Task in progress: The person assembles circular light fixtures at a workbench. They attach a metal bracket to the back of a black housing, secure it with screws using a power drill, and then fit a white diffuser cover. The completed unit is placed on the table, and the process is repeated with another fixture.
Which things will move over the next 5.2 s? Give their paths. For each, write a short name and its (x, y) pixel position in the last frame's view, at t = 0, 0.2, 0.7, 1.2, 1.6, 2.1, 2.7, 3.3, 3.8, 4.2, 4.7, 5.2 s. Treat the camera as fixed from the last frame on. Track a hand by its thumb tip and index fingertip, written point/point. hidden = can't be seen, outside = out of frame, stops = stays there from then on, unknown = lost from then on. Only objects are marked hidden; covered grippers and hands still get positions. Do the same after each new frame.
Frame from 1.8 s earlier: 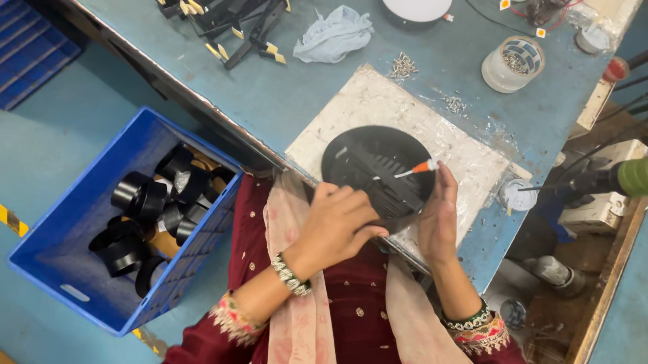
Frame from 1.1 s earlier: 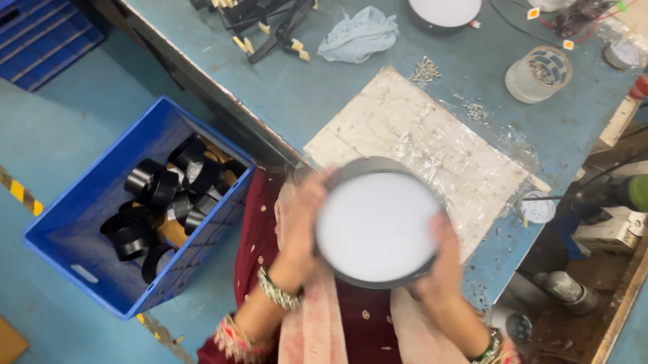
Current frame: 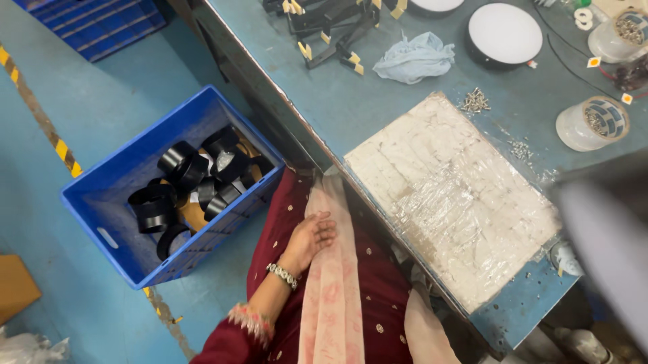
black round light fixture with white diffuser: (613, 243) (602, 250) (591, 219) (470, 226) (401, 236) (391, 239) (370, 234) (375, 237) (489, 209) (517, 207) (500, 196) (475, 196)
left hand: (320, 211)/(333, 210) (313, 198)/(327, 198) (316, 198)/(328, 197) (319, 201)/(331, 199) (364, 236)/(352, 193) (356, 235)/(343, 198) (331, 228)/(331, 207) (337, 234)/(330, 206) (315, 223)/(315, 184) (297, 203)/(313, 201) (291, 197)/(314, 196) (288, 198)/(312, 197)
right hand: (521, 314)/(615, 276) (522, 309)/(617, 268) (504, 303)/(601, 259) (494, 270)/(542, 225) (446, 255)/(440, 229) (431, 257)/(429, 223) (498, 239)/(518, 223) (441, 253)/(440, 216) (534, 243)/(506, 211) (564, 249)/(540, 214) (544, 238)/(510, 207) (505, 230)/(514, 209)

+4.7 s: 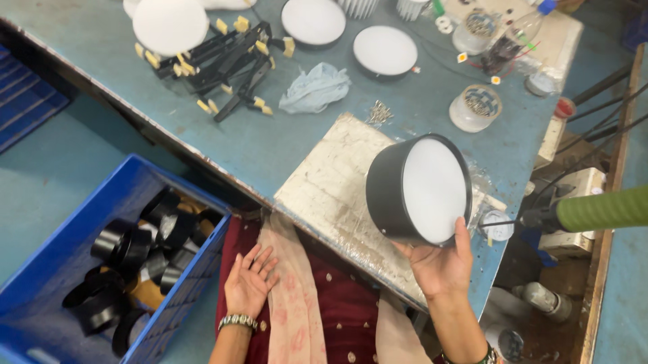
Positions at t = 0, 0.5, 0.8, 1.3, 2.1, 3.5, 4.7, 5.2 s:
black round light fixture with white diffuser: (420, 191) (402, 197) (392, 202) (394, 204) (394, 204) (387, 206) (459, 67) outside
black metal bracket with yellow tips: (242, 93) (242, 93) (242, 93) (242, 93) (273, 105) (269, 107) stops
left hand: (238, 249)/(262, 239) (236, 250)/(261, 240) (234, 222)/(253, 208) (217, 109)/(180, 81) (276, 144)/(276, 140) (270, 144)/(269, 139) (262, 127)/(251, 116) (252, 121)/(245, 112)
right hand: (464, 219)/(433, 198) (434, 220)/(439, 198) (421, 225)/(432, 202) (425, 227)/(432, 204) (424, 228)/(431, 205) (417, 229)/(427, 206) (496, 97)/(474, 93) outside/(524, 13)

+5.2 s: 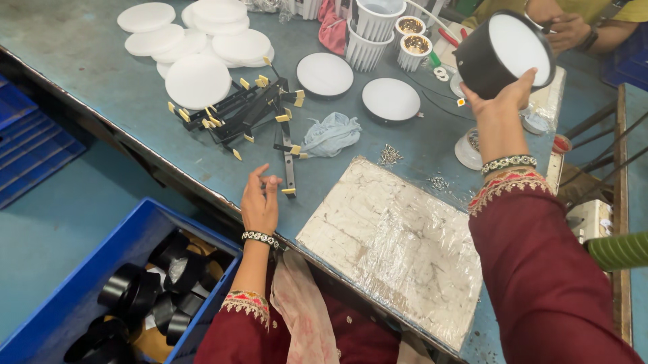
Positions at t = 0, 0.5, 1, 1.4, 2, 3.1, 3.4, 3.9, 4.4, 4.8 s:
black round light fixture with white diffuser: (505, 57) (502, 56) (500, 49) (493, 35) stops
right hand: (550, 54)/(516, 67) (546, 53)/(515, 60) (549, 32)/(512, 47) (456, 67)/(426, 70) (416, 248)/(411, 245) (419, 262)/(408, 266) (420, 260)/(408, 265) stops

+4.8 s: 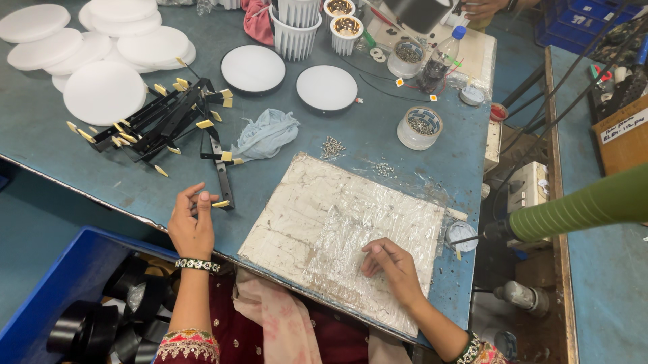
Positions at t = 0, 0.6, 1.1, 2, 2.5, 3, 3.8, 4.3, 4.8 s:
black round light fixture with white diffuser: (420, 10) (420, 10) (420, 10) (415, 43) (405, 66) (314, 250) (266, 341) (260, 345) (259, 355)
left hand: (207, 188)/(202, 183) (207, 190)/(203, 186) (208, 189)/(205, 185) (209, 190)/(208, 187) (210, 183)/(207, 181) (204, 263)/(231, 231) (214, 349)/(233, 308) (214, 360)/(228, 317) outside/(229, 320)
right hand: (376, 246)/(364, 253) (391, 222)/(372, 233) (419, 179)/(386, 177) (443, 50)/(431, 46) (447, 87)/(422, 88) (375, 248)/(361, 220) (328, 302)/(317, 277) (323, 307)/(311, 280) (319, 318)/(303, 285)

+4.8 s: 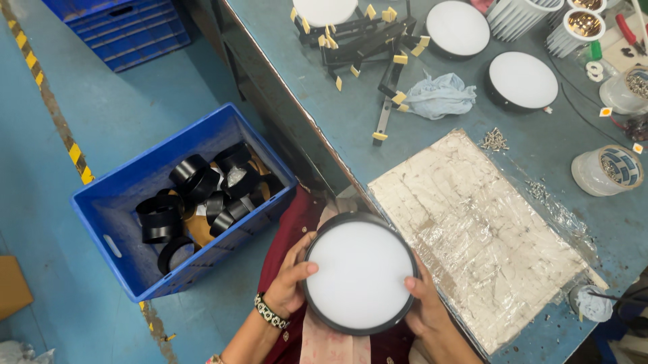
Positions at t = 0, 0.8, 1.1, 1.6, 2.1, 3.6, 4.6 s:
black round light fixture with white diffuser: (359, 273) (366, 244) (331, 238) (346, 244) (329, 238) (246, 99) outside
left hand: (315, 262)/(325, 233) (326, 282)/(345, 251) (317, 281)/(330, 261) (304, 248)/(318, 227) (301, 255)/(292, 226) (233, 128)/(223, 120) outside
right hand: (408, 280)/(394, 245) (423, 228)/(387, 222) (407, 227)/(376, 221) (408, 236)/(389, 230) (386, 235)/(366, 233) (419, 231)/(417, 220) (403, 253)/(402, 249)

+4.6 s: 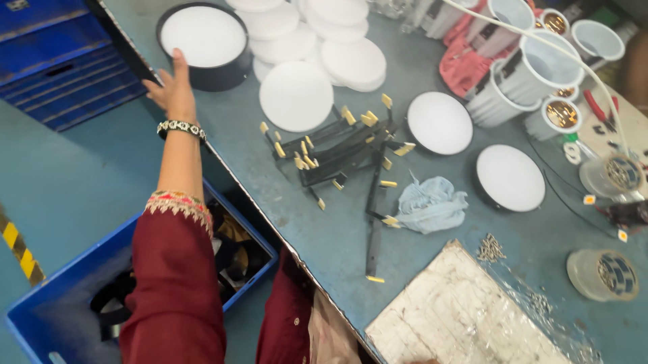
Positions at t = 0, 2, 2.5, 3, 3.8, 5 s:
black hollow housing ring: (243, 260) (243, 260) (238, 262) (227, 250) outside outside
left hand: (176, 33)/(155, 57) (244, 270)/(245, 269) (236, 272)/(231, 264) (210, 247)/(211, 257) outside outside

